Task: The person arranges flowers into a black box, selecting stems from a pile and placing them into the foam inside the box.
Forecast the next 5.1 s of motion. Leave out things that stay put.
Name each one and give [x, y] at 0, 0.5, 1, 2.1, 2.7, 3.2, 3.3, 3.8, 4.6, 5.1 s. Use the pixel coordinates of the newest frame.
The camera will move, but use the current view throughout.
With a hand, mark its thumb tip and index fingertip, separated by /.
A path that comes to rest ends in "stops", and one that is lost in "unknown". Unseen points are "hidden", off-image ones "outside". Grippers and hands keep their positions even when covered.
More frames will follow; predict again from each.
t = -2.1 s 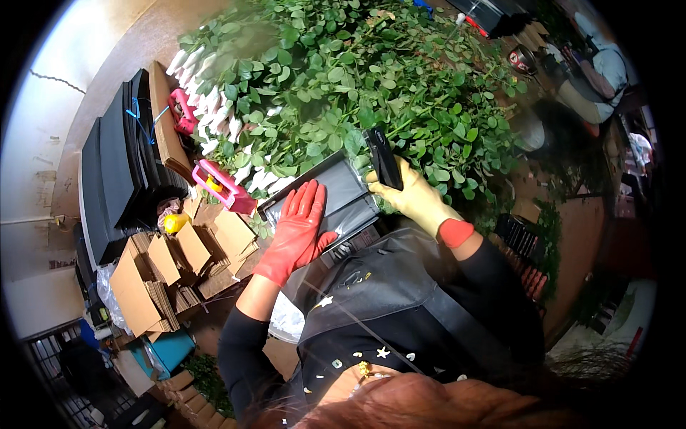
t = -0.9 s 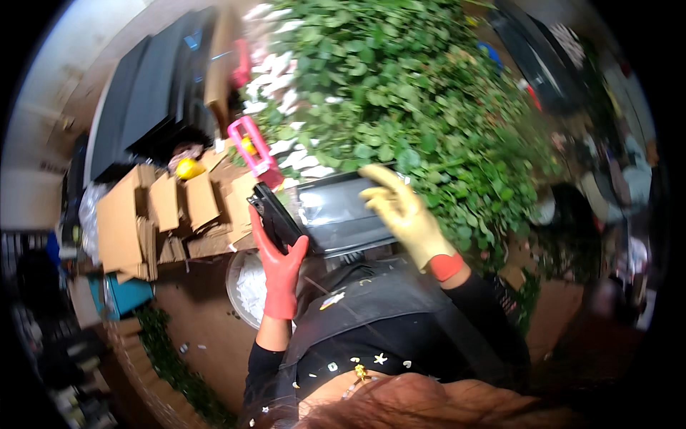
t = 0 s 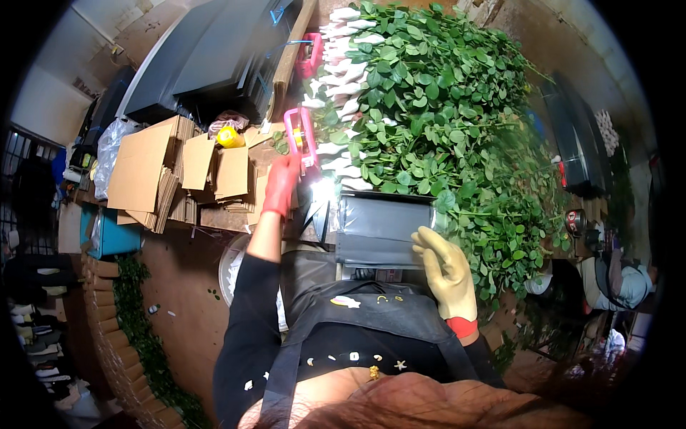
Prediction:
rose bouquet in black wrapping: [384, 230] [388, 231] [385, 230] [373, 219] [397, 245] [372, 227] [349, 217] [375, 228] [371, 214] [373, 211]
left hand: [296, 159]/[297, 171] [351, 209]/[340, 217] [306, 190]/[298, 187] [297, 174]/[299, 184] [427, 189]/[430, 177] [416, 171]/[429, 148] [382, 179]/[392, 155] [280, 220]/[290, 228] [350, 240]/[362, 247] [350, 202]/[374, 193]
right hand: [423, 249]/[420, 228] [434, 244]/[434, 223] [433, 243]/[429, 224] [316, 244]/[321, 249] [441, 270]/[421, 273] [401, 264]/[396, 256] [395, 257]/[395, 249] [417, 291]/[417, 286] [336, 263]/[347, 249] [365, 276]/[375, 273]

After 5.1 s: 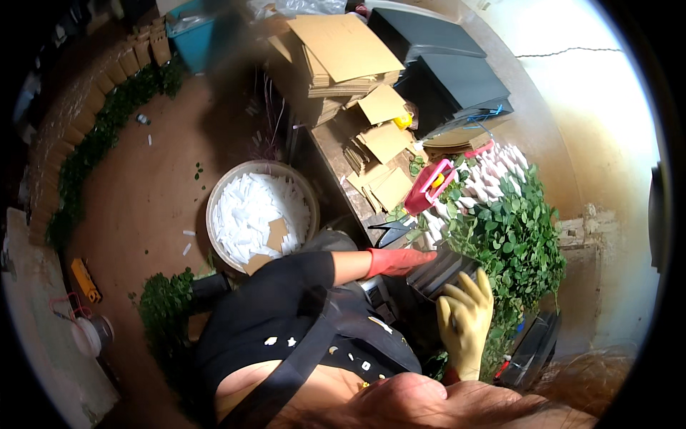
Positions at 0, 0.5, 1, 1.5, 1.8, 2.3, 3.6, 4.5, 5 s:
rose bouquet in black wrapping: [442, 275] [464, 361] [453, 397] [481, 328] [417, 245] [150, 237] [188, 325] [213, 289] hidden
left hand: [435, 255]/[438, 265] [504, 345]/[520, 336] [480, 428]/[491, 426] [438, 370]/[522, 292] [363, 288]/[390, 240] [139, 289]/[155, 267] [165, 338]/[170, 326] [185, 343]/[188, 349] [326, 245]/[326, 227]
right hand: [443, 304]/[449, 308] [417, 369]/[400, 354] [444, 367]/[439, 349] [499, 386]/[540, 337] [493, 407]/[575, 310] [378, 252]/[376, 231] [369, 265]/[360, 247] [402, 272]/[398, 249] [401, 281]/[409, 268]

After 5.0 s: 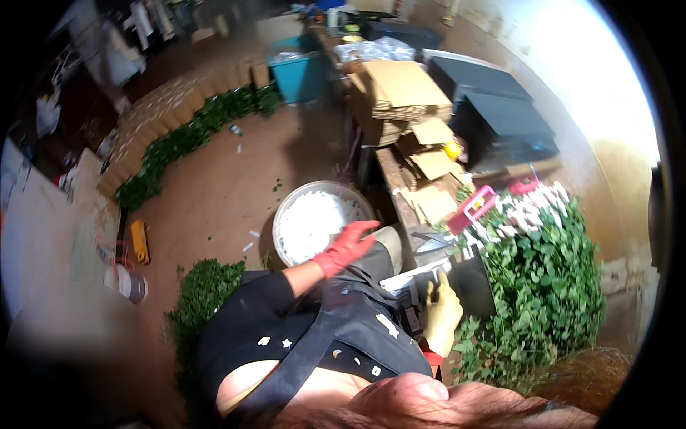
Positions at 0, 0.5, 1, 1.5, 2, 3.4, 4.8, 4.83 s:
black stapler: [430, 243] [430, 243] [430, 243] [430, 243] [430, 243] [430, 243] [410, 293] [409, 292]
black corrugated sheet: [477, 77] [477, 77] [477, 77] [474, 78] [498, 81] [484, 329] [454, 301] [454, 302]
left hand: [364, 240]/[366, 225] [446, 293]/[455, 288] [468, 161]/[475, 146] [445, 86]/[442, 79] [507, 99]/[507, 93] [450, 291]/[418, 301] [414, 308]/[443, 298] [414, 307]/[442, 297]
right hand: [427, 283]/[436, 271] [410, 305]/[426, 296] [405, 299]/[419, 288] [408, 301]/[419, 293] [414, 290]/[426, 276] [527, 308]/[530, 307] [411, 304]/[423, 287] [409, 303]/[421, 285]

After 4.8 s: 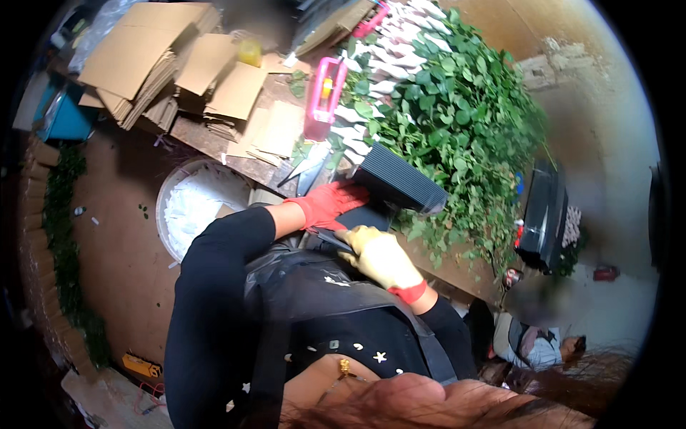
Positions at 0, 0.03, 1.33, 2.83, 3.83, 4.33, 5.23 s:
black stapler: [332, 241] [330, 240] hidden [346, 182] [346, 182] [346, 182] hidden
black corrugated sheet: [381, 204] [381, 204] [384, 206] [383, 217] [377, 219] [390, 216] [388, 210]
small brown cardboard piece: [281, 129] [281, 129] [285, 129] [333, 205] [333, 201] [345, 196] [341, 200]
leafy rose with white sleeve: hidden hidden hidden hidden [466, 173] [378, 246] [368, 249]
left hand: [346, 231]/[366, 199] [345, 230]/[364, 199] [355, 230]/[368, 196] [307, 212]/[324, 206] [305, 212]/[321, 203] [314, 228]/[336, 208] [311, 230]/[327, 220]
right hand: [342, 261]/[340, 230] [340, 260]/[336, 228] [284, 150]/[283, 141] [446, 131]/[449, 120] [488, 200]/[486, 180] [412, 262]/[408, 258] [455, 169]/[466, 144]

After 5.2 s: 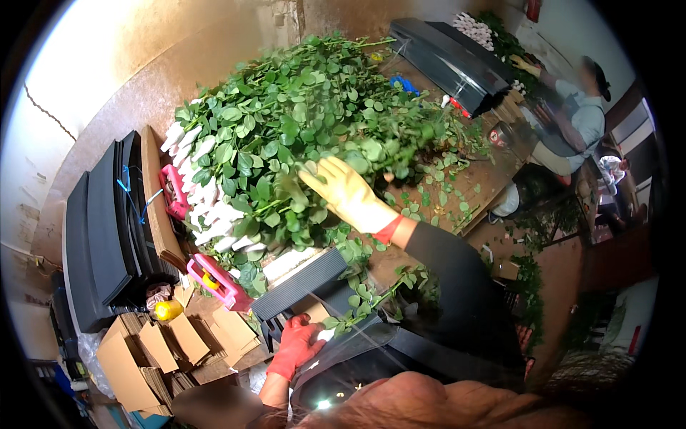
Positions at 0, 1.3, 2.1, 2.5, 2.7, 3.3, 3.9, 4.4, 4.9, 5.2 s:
black corrugated sheet: [327, 298] [324, 293] [322, 288] [314, 294] [313, 302] [315, 300] [309, 293] [300, 287] [306, 294] [311, 290]
leafy rose with white sleeve: [305, 193] [303, 194] [371, 285] hidden hidden hidden hidden hidden hidden hidden
leafy rose with white sleeve: hidden hidden hidden hidden hidden [285, 195] [376, 265] [354, 290] [362, 295] [365, 299]
left hand: [323, 344]/[324, 327] [327, 335]/[322, 324] [331, 336]/[322, 311] [330, 338]/[331, 316] [328, 334]/[329, 313] [331, 340]/[332, 322] [328, 339]/[327, 326] [326, 335]/[305, 305] [323, 333]/[324, 316] [326, 328]/[325, 314]
right hand: [332, 194]/[308, 173] [347, 168]/[338, 163] [406, 256]/[407, 258] [285, 96]/[273, 74] [269, 76]/[247, 47] [335, 181]/[315, 169] [398, 260]/[387, 243] [385, 283]/[370, 283] [362, 239]/[362, 230] [316, 134]/[308, 123]

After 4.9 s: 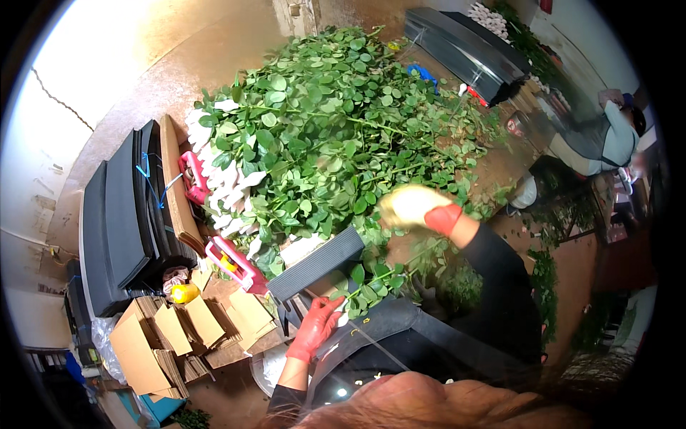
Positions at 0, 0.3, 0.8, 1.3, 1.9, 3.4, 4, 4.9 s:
leafy rose with white sleeve: [316, 115] [322, 109] [352, 133] [287, 88] [384, 261] [383, 271] [386, 271] [386, 266]
leafy rose with white sleeve: hidden hidden [411, 218] [349, 196] [345, 190] [324, 155] [332, 161] [335, 136]
left hand: [340, 317]/[342, 299] [343, 311]/[343, 298] [338, 310]/[337, 301] [339, 306]/[337, 295] [337, 309]/[325, 288] [339, 309]/[325, 290] [341, 310]/[327, 289] [341, 303]/[332, 285]
right hand: [383, 222]/[382, 213] [337, 117]/[329, 106] [433, 145]/[407, 134] [346, 92]/[321, 85] [425, 237]/[409, 226] [345, 143]/[341, 131] [363, 130]/[360, 128] [370, 106]/[361, 105]

